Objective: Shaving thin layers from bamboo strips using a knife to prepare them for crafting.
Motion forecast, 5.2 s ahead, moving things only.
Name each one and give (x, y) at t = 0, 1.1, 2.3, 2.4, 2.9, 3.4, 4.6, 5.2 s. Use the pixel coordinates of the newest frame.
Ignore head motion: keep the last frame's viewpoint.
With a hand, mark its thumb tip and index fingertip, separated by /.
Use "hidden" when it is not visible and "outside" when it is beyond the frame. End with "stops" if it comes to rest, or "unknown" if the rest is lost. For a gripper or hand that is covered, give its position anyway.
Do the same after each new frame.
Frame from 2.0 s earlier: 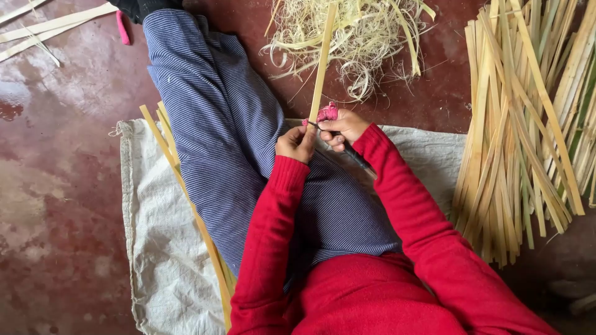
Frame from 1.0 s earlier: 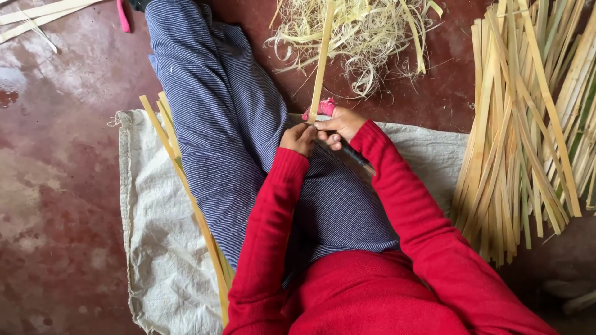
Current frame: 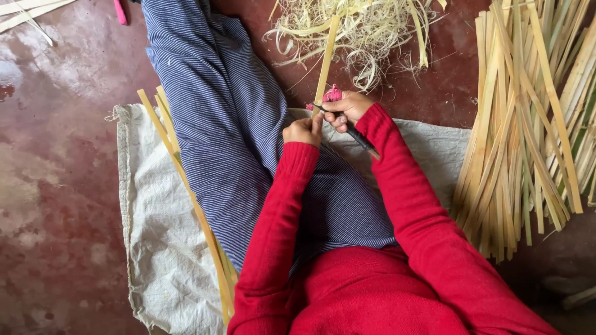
flat yellow bamboo strip: (323, 78) (321, 88) (345, 105) (335, 105) (328, 81) (326, 82) (323, 83) (329, 97)
knife with black handle: (351, 130) (351, 146) (408, 73) (412, 78) (350, 136) (352, 122) (345, 134) (365, 104)
left hand: (321, 116)/(317, 134) (312, 128)/(314, 119) (323, 153)/(322, 151) (319, 150)/(315, 149) (318, 122)/(316, 118) (314, 131)/(310, 129) (314, 118)/(313, 131) (319, 133)/(317, 150)
right hand: (323, 103)/(329, 105) (321, 123)/(318, 120) (403, 32)/(395, 29) (406, 34)/(394, 30) (323, 112)/(319, 108) (323, 102)/(317, 95) (318, 117)/(316, 111) (345, 82)/(342, 77)

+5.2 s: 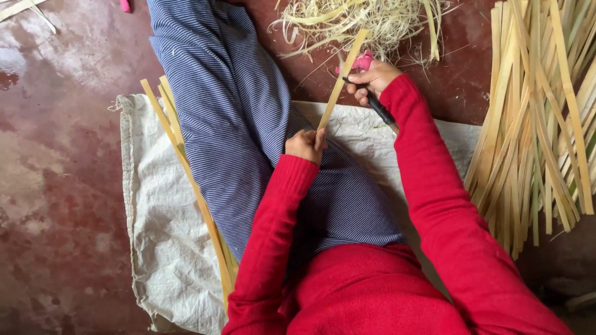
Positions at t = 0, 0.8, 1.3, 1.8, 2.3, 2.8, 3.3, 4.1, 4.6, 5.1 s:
flat yellow bamboo strip: (335, 93) (334, 93) (334, 97) (327, 89) (328, 96) (333, 95) (329, 93) (343, 96) (336, 89) (336, 81)
knife with black handle: (372, 100) (367, 108) (400, 86) (357, 132) (365, 113) (370, 98) (384, 106) (379, 103) (392, 89) (383, 118)
left hand: (324, 130)/(322, 147) (326, 113)/(326, 119) (321, 124)/(323, 131) (320, 116)/(322, 123) (322, 120)/(322, 123) (325, 121)/(326, 125) (323, 123)/(325, 127) (333, 125)/(333, 129) (325, 119)/(322, 119) (337, 112)/(334, 115)
right hand: (352, 78)/(349, 73) (343, 83)/(346, 83) (387, 53)/(391, 55) (329, 106)/(334, 107) (339, 85)/(343, 87) (346, 75)/(348, 73) (363, 70)/(367, 73) (355, 77)/(360, 78) (385, 37)/(371, 41) (367, 78)/(372, 82)

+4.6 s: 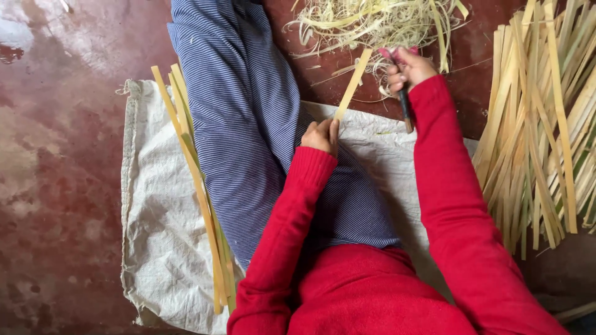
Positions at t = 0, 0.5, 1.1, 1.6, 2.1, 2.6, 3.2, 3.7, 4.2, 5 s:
flat yellow bamboo strip: (349, 91) (350, 83) (350, 85) (355, 97) (354, 80) (353, 93) (363, 96) (353, 79) (354, 71) (368, 93)
knife with black handle: (403, 97) (395, 124) (379, 132) (432, 90) (374, 132) (383, 116) (408, 97) (393, 120) (377, 129) (419, 83)
left hand: (335, 120)/(332, 120) (347, 114)/(344, 117) (342, 113)/(341, 112) (343, 128)/(344, 130) (342, 115)/(342, 112) (342, 120)/(344, 125) (346, 128)/(345, 122) (344, 110)/(343, 107) (344, 109)/(344, 119) (348, 134)/(346, 146)
right hand: (402, 45)/(387, 47) (383, 83)/(388, 87) (353, 98)/(355, 99) (431, 40)/(418, 40) (349, 104)/(353, 107) (359, 90)/(363, 87) (396, 56)/(385, 52) (371, 79)/(371, 84) (350, 103)/(354, 105) (416, 38)/(406, 37)

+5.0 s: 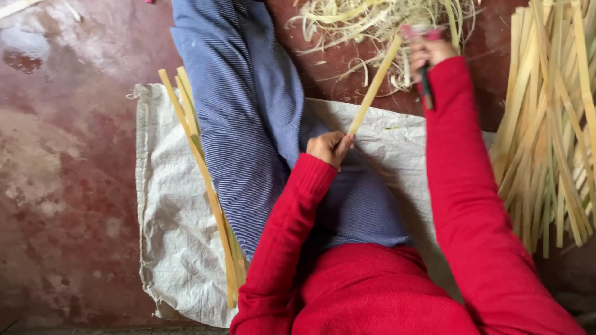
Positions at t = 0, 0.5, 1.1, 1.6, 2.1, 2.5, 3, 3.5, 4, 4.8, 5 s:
flat yellow bamboo strip: (370, 95) (364, 82) (358, 78) (361, 98) (350, 86) (348, 88) (352, 95) (357, 99) (352, 92) (348, 88) (347, 97)
knife with black handle: (425, 80) (437, 107) (382, 130) (402, 103) (379, 131) (379, 120) (419, 96) (398, 107) (398, 119) (366, 138) (378, 120)
left hand: (351, 138)/(349, 149) (355, 119)/(356, 119) (343, 117)/(342, 116) (346, 139)/(346, 135) (343, 115)/(340, 114) (341, 115)/(340, 115) (344, 122)/(342, 124) (347, 124)/(346, 125) (348, 121)/(338, 111) (330, 120)/(333, 128) (335, 123)/(335, 136)
right hand: (420, 34)/(410, 33) (414, 69)/(411, 71) (354, 107)/(350, 102) (382, 70)/(371, 65) (351, 104)/(351, 101) (351, 96)/(349, 93) (404, 56)/(399, 50) (378, 76)/(371, 72) (378, 83)/(365, 77) (340, 115)/(339, 111) (355, 93)/(353, 90)

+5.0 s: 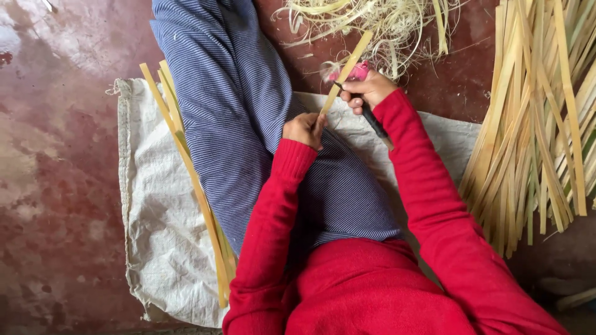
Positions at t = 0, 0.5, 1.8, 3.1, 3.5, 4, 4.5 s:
flat yellow bamboo strip: (335, 89) (339, 86) (341, 94) (344, 80) (345, 79) (336, 77) (337, 81)
knife with black handle: (367, 113) (373, 102) (373, 112) (379, 99) (368, 125) (359, 137) (358, 137)
left hand: (324, 116)/(324, 129) (327, 119)/(327, 128) (326, 121)/(325, 127) (309, 133)/(309, 147) (325, 125)/(320, 120) (329, 113)/(326, 113) (327, 113)/(323, 114)
right hand: (343, 85)/(342, 81) (352, 76)/(348, 72) (350, 87)/(348, 84) (376, 54)/(377, 58) (347, 92)/(352, 99) (329, 105)/(334, 109) (329, 108)/(333, 111)

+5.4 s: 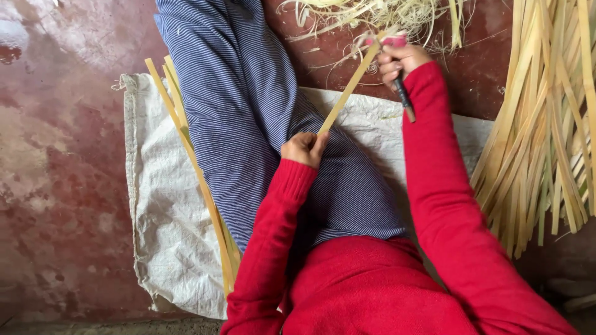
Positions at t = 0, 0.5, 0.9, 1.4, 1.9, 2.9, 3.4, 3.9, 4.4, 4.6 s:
flat yellow bamboo strip: (343, 100) (330, 100) (340, 105) (252, 102) (314, 79) (341, 86) (331, 78) (342, 86) (356, 86) (362, 94)
knife with black handle: (399, 86) (371, 119) (396, 94) (428, 77) (375, 117) (395, 100) (387, 116) (382, 127) (390, 122) (404, 106)
left hand: (326, 134)/(320, 147) (319, 132)/(316, 144) (324, 143)/(320, 153) (251, 107)/(251, 105) (300, 84)/(295, 79) (315, 114)/(314, 87) (325, 104)/(330, 87) (336, 107)/(338, 91) (339, 114)/(341, 100) (339, 129)/(346, 118)
right hand: (386, 46)/(382, 41) (349, 87)/(347, 84) (379, 59)/(376, 55) (442, 12)/(410, 26) (363, 56)/(370, 74) (400, 34)/(390, 44) (376, 71)/(371, 88) (361, 88)/(357, 100) (375, 81)/(361, 84) (398, 61)/(388, 56)

